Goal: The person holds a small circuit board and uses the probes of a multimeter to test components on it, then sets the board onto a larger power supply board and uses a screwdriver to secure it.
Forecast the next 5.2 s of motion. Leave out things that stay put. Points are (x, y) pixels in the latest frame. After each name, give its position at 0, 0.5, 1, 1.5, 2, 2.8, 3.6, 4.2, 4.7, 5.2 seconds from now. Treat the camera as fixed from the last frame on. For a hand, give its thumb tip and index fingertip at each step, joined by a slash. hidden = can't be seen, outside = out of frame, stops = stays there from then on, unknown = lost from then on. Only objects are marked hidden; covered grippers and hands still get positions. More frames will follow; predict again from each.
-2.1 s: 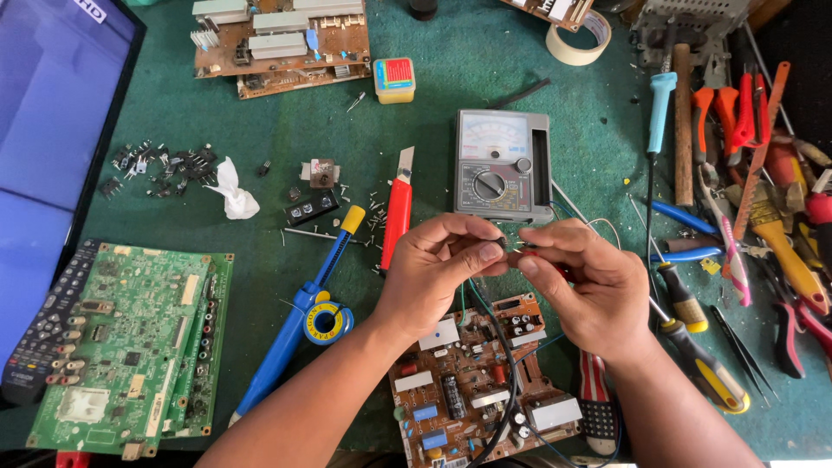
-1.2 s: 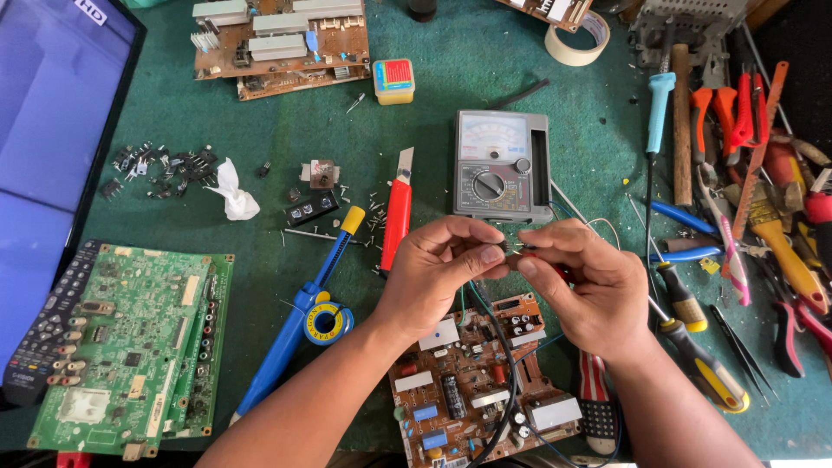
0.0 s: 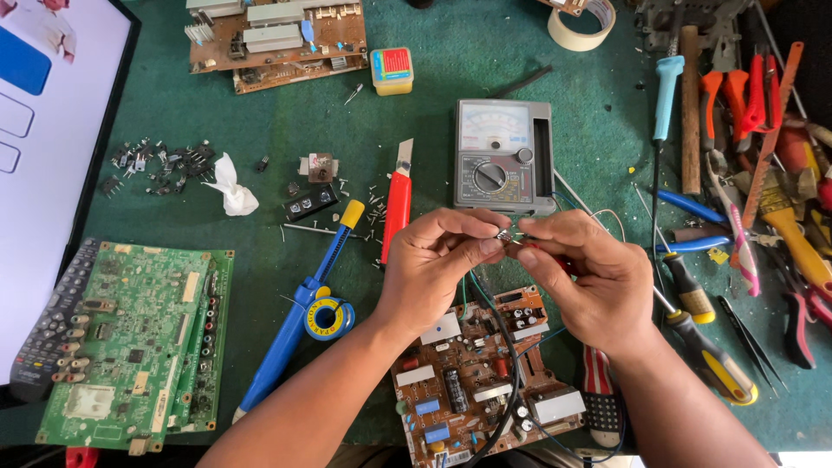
red and black multimeter probes: (547, 254) (548, 257) (549, 258) (545, 256) (581, 203) hidden hidden (619, 213) (562, 215) (545, 232)
small black electronic component: (504, 237) (508, 237) (508, 241) (508, 244) hidden hidden hidden (535, 305) (519, 228) (500, 243)
left hand: (498, 241)/(495, 229) (503, 244)/(499, 235) (505, 247)/(501, 237) (499, 248)/(496, 237) (383, 189)/(397, 167) (499, 342)/(510, 343) (501, 339)/(513, 351) (520, 301)/(533, 302) (511, 240)/(508, 220) (497, 248)/(501, 234)
right hand: (525, 254)/(527, 226) (525, 257)/(526, 231) (522, 257)/(524, 230) (523, 257)/(525, 234) (570, 207)/(579, 191) (558, 198)/(580, 230) unknown

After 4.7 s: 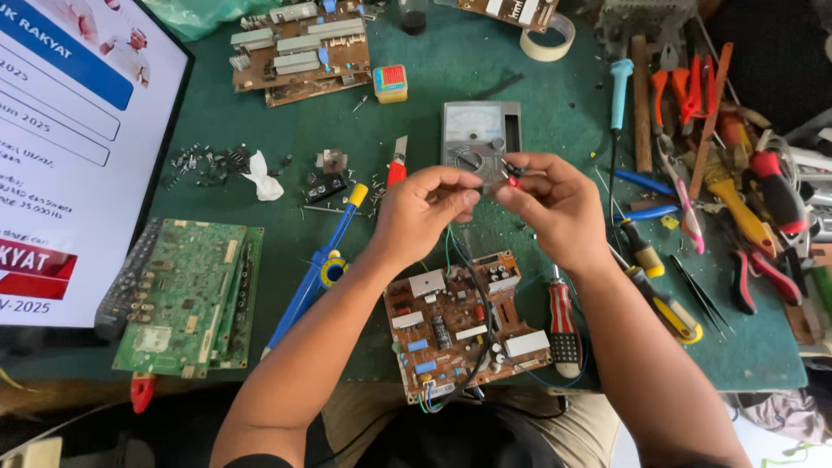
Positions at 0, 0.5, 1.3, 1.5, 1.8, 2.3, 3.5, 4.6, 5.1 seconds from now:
red and black multimeter probes: (515, 177) (507, 194) (495, 190) (491, 194) (492, 193) (495, 207) stops
small black electronic component: (482, 189) (466, 199) (463, 188) (462, 190) (466, 189) (467, 202) (471, 207) (469, 202) (467, 202)
left hand: (476, 198)/(474, 184) (464, 203)/(466, 191) (458, 195)/(461, 181) (452, 191)/(459, 183) (456, 193)/(461, 182) (467, 210)/(465, 191) (470, 214)/(469, 197) (466, 212)/(466, 194) (460, 203)/(463, 192)
right hand: (499, 195)/(506, 162) (490, 209)/(500, 172) (484, 212)/(481, 177) (476, 213)/(474, 181) (478, 207)/(478, 179) (482, 216)/(481, 191) stops

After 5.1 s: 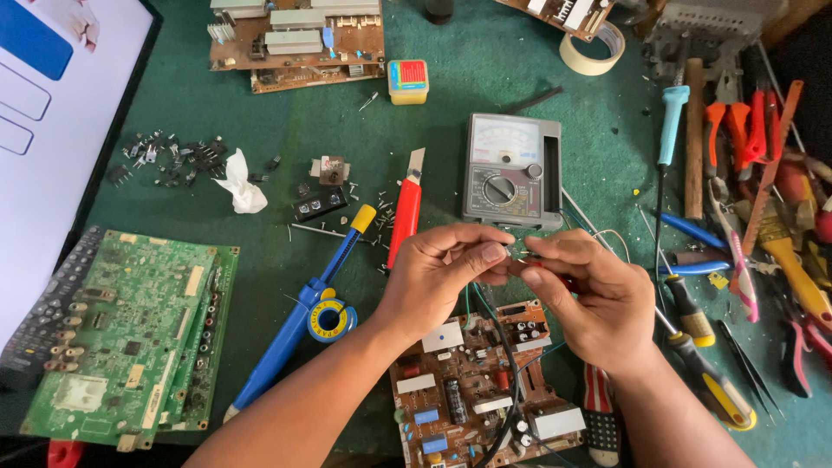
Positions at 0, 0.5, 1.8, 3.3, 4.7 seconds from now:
left hand: (499, 250)/(504, 235) (503, 253)/(509, 239) (502, 254)/(509, 241) (509, 262)/(509, 241) (510, 265)/(510, 244)

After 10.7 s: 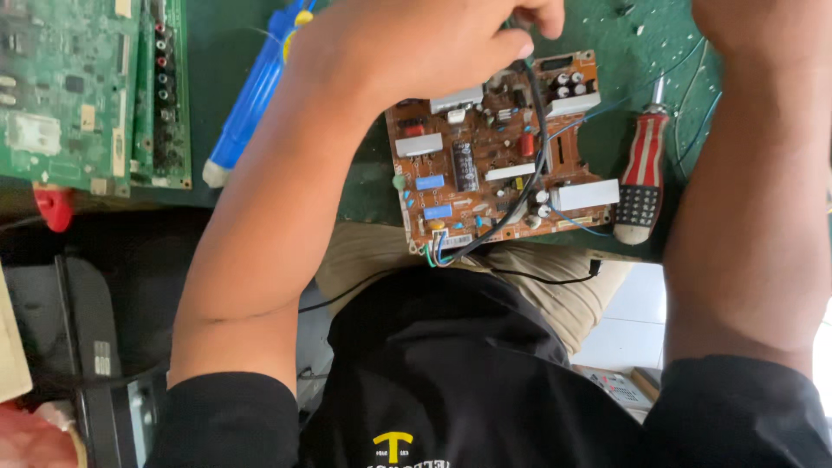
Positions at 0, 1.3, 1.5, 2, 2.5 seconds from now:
red and black multimeter probes: hidden hidden hidden (640, 67) (688, 32)
left hand: (517, 35)/(515, 45) (563, 99)/(552, 63) (549, 22)/outside (488, 47)/(481, 50) (525, 70)/(520, 60)

